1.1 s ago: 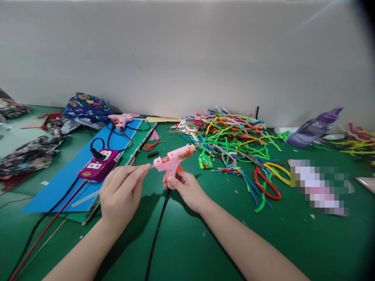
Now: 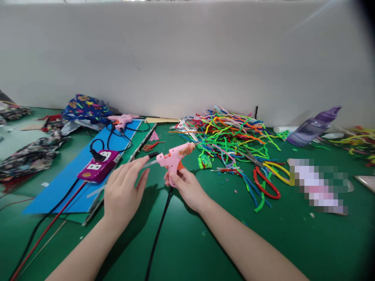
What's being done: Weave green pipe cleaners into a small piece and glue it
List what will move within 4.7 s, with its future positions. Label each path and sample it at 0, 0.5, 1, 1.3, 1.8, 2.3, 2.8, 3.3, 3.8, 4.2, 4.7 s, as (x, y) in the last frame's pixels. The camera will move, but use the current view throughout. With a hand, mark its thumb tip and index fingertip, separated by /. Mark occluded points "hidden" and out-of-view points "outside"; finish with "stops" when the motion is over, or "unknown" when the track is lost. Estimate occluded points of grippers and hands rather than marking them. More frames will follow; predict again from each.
long translucent glue stick: (122, 179) (126, 178) (128, 179) (110, 178) (112, 178) (111, 179) (112, 178) (122, 181) (125, 185) (123, 189) (127, 189)
left hand: (147, 173)/(150, 159) (147, 172)/(149, 162) (145, 172)/(149, 168) (142, 171)/(146, 163) (141, 171)/(145, 165) (142, 171)/(146, 165) (142, 172)/(146, 166) (146, 173)/(150, 165) (150, 175)/(152, 167) (152, 175)/(152, 169) (154, 175)/(154, 169)
right hand: (171, 174)/(167, 173) (172, 172)/(169, 173) (172, 172)/(169, 173) (170, 174)/(168, 177) (169, 175)/(165, 174) (168, 176)/(166, 178) (169, 175)/(165, 175) (171, 174)/(167, 174) (175, 166)/(168, 175) stops

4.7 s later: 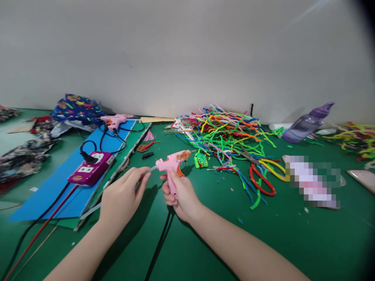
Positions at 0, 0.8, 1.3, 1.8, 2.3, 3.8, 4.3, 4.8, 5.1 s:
long translucent glue stick: (119, 192) (118, 187) (117, 190) (116, 190) (112, 188) (121, 180) stops
left hand: (148, 176)/(148, 170) (154, 174)/(152, 171) (150, 173)/(149, 170) (150, 175)/(149, 171) (151, 174)/(150, 172) (155, 169)/(154, 168) stops
right hand: (170, 167)/(163, 178) (173, 167)/(168, 184) (168, 172)/(164, 180) (171, 171)/(162, 178) (171, 170)/(168, 186) stops

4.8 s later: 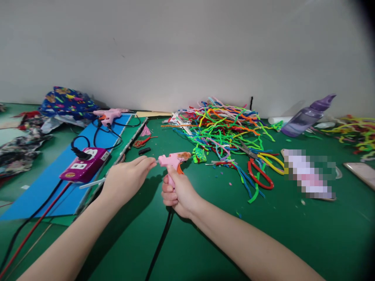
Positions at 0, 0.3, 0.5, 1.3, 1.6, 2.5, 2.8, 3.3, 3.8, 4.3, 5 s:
pink hot glue gun: (173, 162) (173, 162) (173, 162) (171, 160) (169, 159) (167, 166) (167, 168) (164, 158) (160, 155) stops
long translucent glue stick: (118, 175) (118, 175) (117, 174) (109, 181) (106, 182) (112, 191) (112, 191) (116, 187) (112, 184) (115, 184) (118, 184)
left hand: (152, 165)/(151, 164) (152, 165)/(151, 164) (151, 165)/(151, 163) (149, 165)/(147, 163) (148, 165)/(147, 159) (148, 170)/(146, 172) (148, 171)/(145, 172) (148, 168)/(148, 162) (142, 165)/(142, 161) unknown
right hand: (169, 163)/(167, 181) (170, 163)/(167, 180) (170, 163)/(167, 181) (168, 162)/(166, 179) (165, 163)/(163, 179) (153, 183)/(159, 189) (154, 189)/(168, 193) (163, 175)/(173, 171) (159, 172)/(170, 169) (163, 173)/(171, 173) (208, 188)/(208, 187)

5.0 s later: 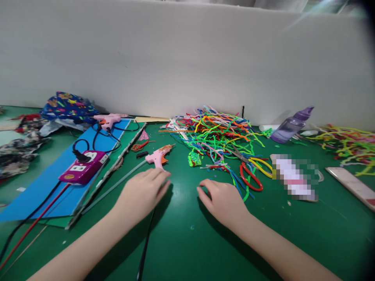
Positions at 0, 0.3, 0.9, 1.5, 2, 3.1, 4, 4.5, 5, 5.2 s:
woven green pipe cleaner piece: (195, 158) (195, 158) (195, 172) (201, 183) (198, 189) (196, 190) (196, 189) (197, 192) stops
left hand: (168, 183)/(169, 179) (207, 223)/(205, 219) (200, 192)/(199, 198) (197, 185)/(194, 177) (194, 188)/(196, 184) (193, 187)/(194, 184) (193, 188)/(195, 184) (194, 189)/(196, 184) stops
right hand: (201, 189)/(202, 188) (213, 178)/(209, 176) (195, 169)/(191, 159) (204, 181)/(205, 174) (201, 186)/(198, 184) (200, 187)/(200, 189) (200, 187)/(196, 182) (199, 187)/(196, 186) stops

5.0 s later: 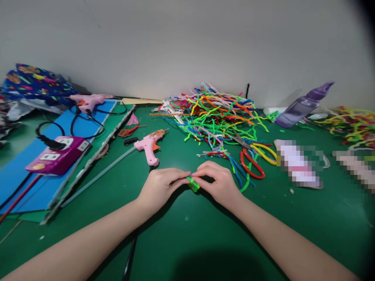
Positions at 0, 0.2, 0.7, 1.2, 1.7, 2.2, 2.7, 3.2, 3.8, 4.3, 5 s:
woven green pipe cleaner piece: (193, 183) (192, 184) (191, 178) (192, 180) (192, 179) (193, 174) (191, 173) (192, 172) (192, 173) (190, 169) (191, 173)
left hand: (190, 181)/(191, 177) (190, 180)/(192, 176) (187, 178)/(190, 172) (184, 179)/(190, 172) (184, 178)/(189, 171) (186, 178)/(187, 174) (186, 177)/(187, 174) (185, 175)/(188, 172) (184, 175)/(190, 173) (186, 173)/(187, 166) (188, 176)/(189, 171)
right hand: (195, 179)/(193, 179) (194, 178)/(192, 178) (195, 177)/(193, 169) (195, 177)/(195, 177) (195, 177)/(193, 174) (195, 180)/(194, 175) (195, 176)/(191, 175) (193, 179)/(192, 173) (193, 177)/(190, 175) stops

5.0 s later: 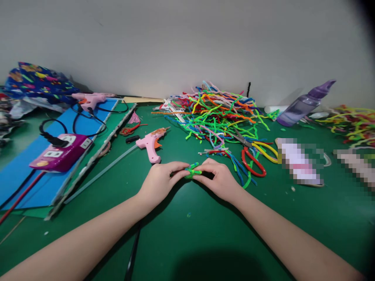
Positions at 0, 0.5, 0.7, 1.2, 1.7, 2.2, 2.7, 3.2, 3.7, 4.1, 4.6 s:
woven green pipe cleaner piece: (193, 170) (193, 170) (193, 170) (196, 166) (196, 164) (198, 166) (198, 168) (194, 163) (197, 166) (194, 166) (192, 162)
right hand: (194, 177)/(191, 173) (196, 175)/(193, 175) (195, 175)/(192, 175) (198, 172)/(198, 166) (196, 176)/(199, 165) (195, 177)/(201, 168) (194, 175)/(200, 169) (197, 176)/(191, 168) (221, 154)/(223, 138) (200, 171)/(197, 160) (198, 172)/(197, 170)

